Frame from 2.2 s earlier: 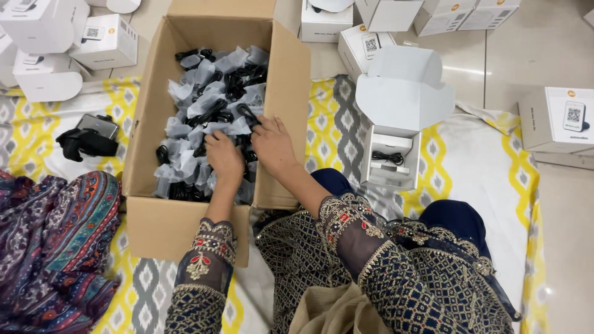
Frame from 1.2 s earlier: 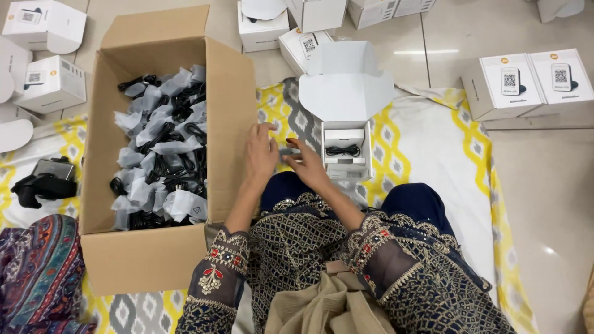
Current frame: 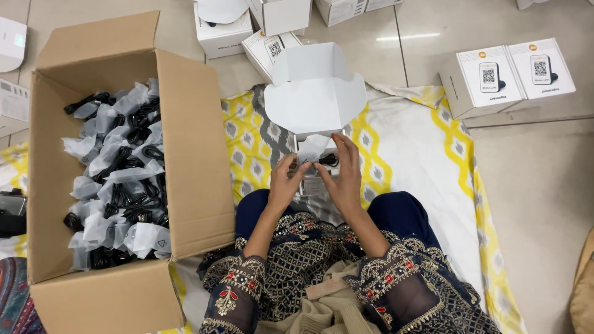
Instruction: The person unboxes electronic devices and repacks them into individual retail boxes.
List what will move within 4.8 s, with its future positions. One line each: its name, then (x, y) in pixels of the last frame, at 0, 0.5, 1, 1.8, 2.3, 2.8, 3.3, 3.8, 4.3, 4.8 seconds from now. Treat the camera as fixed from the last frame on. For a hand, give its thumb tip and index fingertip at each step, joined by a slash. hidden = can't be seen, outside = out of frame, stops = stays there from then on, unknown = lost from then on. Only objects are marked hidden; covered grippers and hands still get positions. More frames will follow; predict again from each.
adapter in translucent bag: (312, 149) (323, 165) (319, 166) (324, 167) (322, 166) (325, 166) (326, 167) (327, 164) (325, 159) (325, 156)
left hand: (308, 164)/(303, 158) (321, 176)/(321, 150) (320, 170)/(314, 157) (323, 173)/(317, 160) (326, 183)/(311, 162) (319, 181)/(316, 163) (320, 182)/(316, 164) (321, 179)/(315, 163) (320, 178)/(310, 153) (313, 173)/(310, 149)
right hand: (316, 164)/(332, 137) (324, 181)/(325, 159) (324, 188)/(323, 155) (328, 175)/(327, 148) (326, 169)/(329, 154) (320, 178)/(329, 156) (324, 185)/(331, 155) (327, 180)/(331, 155) (328, 171)/(332, 150) (326, 167)/(329, 146)

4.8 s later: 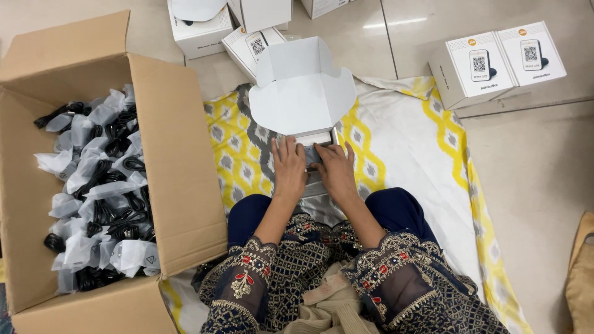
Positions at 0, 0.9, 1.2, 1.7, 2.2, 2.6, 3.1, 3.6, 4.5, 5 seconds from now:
left hand: (301, 173)/(296, 148) (295, 168)/(292, 144) (300, 168)/(309, 144) (300, 167)/(307, 148) (313, 173)/(307, 149) (303, 193)/(307, 151) (288, 201)/(305, 152) (290, 201)/(302, 152) (296, 191)/(286, 159) (295, 160)/(287, 137)
right hand: (314, 166)/(316, 144) (315, 166)/(316, 144) (316, 165)/(316, 144) (322, 187)/(315, 154) (320, 175)/(317, 156) (318, 174)/(322, 164) (317, 177)/(320, 168) (309, 180)/(293, 170) (314, 174)/(304, 173) (314, 173)/(299, 140)

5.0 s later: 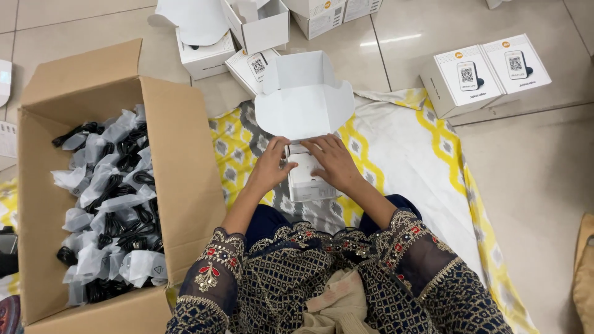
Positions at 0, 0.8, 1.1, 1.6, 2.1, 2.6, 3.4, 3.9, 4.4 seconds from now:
white retail box: (311, 167) (317, 165) (319, 160) (326, 165) (318, 162) (321, 165) (326, 175) (326, 154) (336, 143)
left hand: (297, 166)/(289, 144) (299, 149)/(290, 139) (295, 142)/(273, 135) (283, 144)/(288, 137) (294, 144)/(282, 134) (277, 168)/(281, 163) (317, 175)/(291, 147) (324, 154)/(311, 152) (312, 115)/(315, 119)
right hand: (315, 178)/(300, 146) (330, 174)/(335, 135) (331, 164)/(344, 125) (339, 165)/(345, 146) (354, 136)/(356, 128) (360, 158)/(357, 155) (336, 172)/(349, 138) (341, 147)/(354, 142) (346, 111)/(348, 115)

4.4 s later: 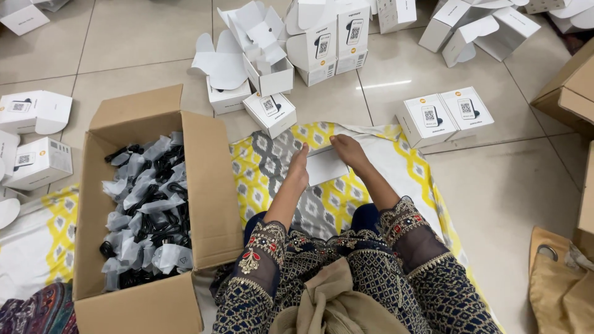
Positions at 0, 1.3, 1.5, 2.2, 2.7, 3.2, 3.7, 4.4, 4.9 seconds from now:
white retail box: (324, 165) (330, 166) (336, 181) (396, 128) (417, 119) (423, 116) (426, 122) stops
white retail box: (270, 112) (270, 112) (270, 112) (270, 112) (270, 112) (270, 112) (270, 112) (311, 174) (323, 185)
left hand: (305, 143)/(307, 147) (320, 169)/(304, 162) (310, 164)/(313, 177) (383, 136)/(373, 133) (413, 128)/(399, 123) (408, 131)/(400, 124) (257, 132)/(250, 133) (295, 171)/(282, 161) (307, 207)/(304, 168)
right hand: (331, 138)/(333, 142) (344, 165)/(349, 157) (360, 154)/(356, 166) (395, 136)/(410, 115) (412, 138)/(418, 119) (414, 138)/(424, 115) (288, 123)/(302, 104) (314, 190)/(318, 149) (330, 203)/(326, 188)

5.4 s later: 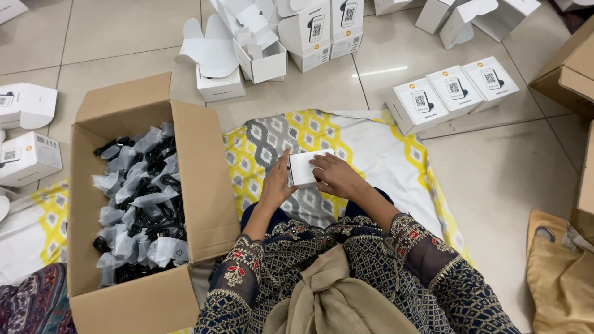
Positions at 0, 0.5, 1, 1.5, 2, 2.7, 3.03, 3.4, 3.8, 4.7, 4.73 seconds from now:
left hand: (298, 189)/(288, 148) (293, 189)/(286, 153) (300, 204)/(288, 172) (301, 192)/(286, 171) (297, 187)/(291, 151) (298, 172)/(290, 155) (293, 180)/(290, 170) (293, 193)/(291, 181) (295, 195)/(291, 187) (178, 186)/(171, 176) (174, 188)/(167, 178)
right hand: (320, 188)/(320, 178) (314, 147)/(313, 142) (317, 140)/(318, 134) (321, 109)/(316, 95) (313, 166)/(312, 147) (320, 180)/(314, 152) (323, 183)/(316, 167) (315, 198)/(313, 176) (319, 199)/(315, 180) (190, 197)/(176, 180) (186, 199)/(173, 182)

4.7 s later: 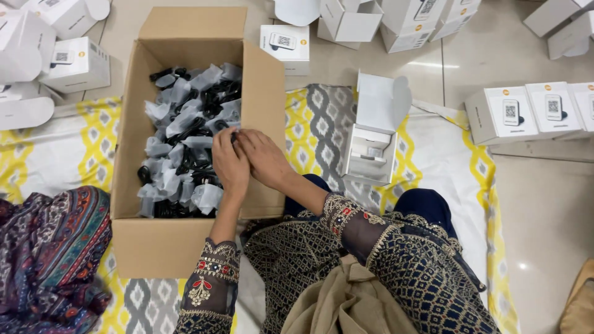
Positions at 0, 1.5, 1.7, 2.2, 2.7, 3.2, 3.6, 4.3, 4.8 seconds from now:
coiled black cable: (235, 136) (234, 120) (285, 119) (375, 141) (364, 151) (361, 147) stops
left hand: (238, 141)/(234, 128) (234, 124)/(235, 115) (280, 113)/(281, 108) (363, 141)/(360, 136) (355, 147)/(359, 139) (288, 133)/(293, 121) (209, 155)/(201, 140) (225, 158)/(219, 130) (230, 156)/(213, 137)
right hand: (249, 156)/(240, 135) (240, 168)/(239, 136) (287, 158)/(294, 130) (391, 150)/(404, 134) (384, 158)/(389, 142) (296, 153)/(292, 132) (230, 155)/(232, 137) (227, 161)/(229, 154) (237, 167)/(228, 146)

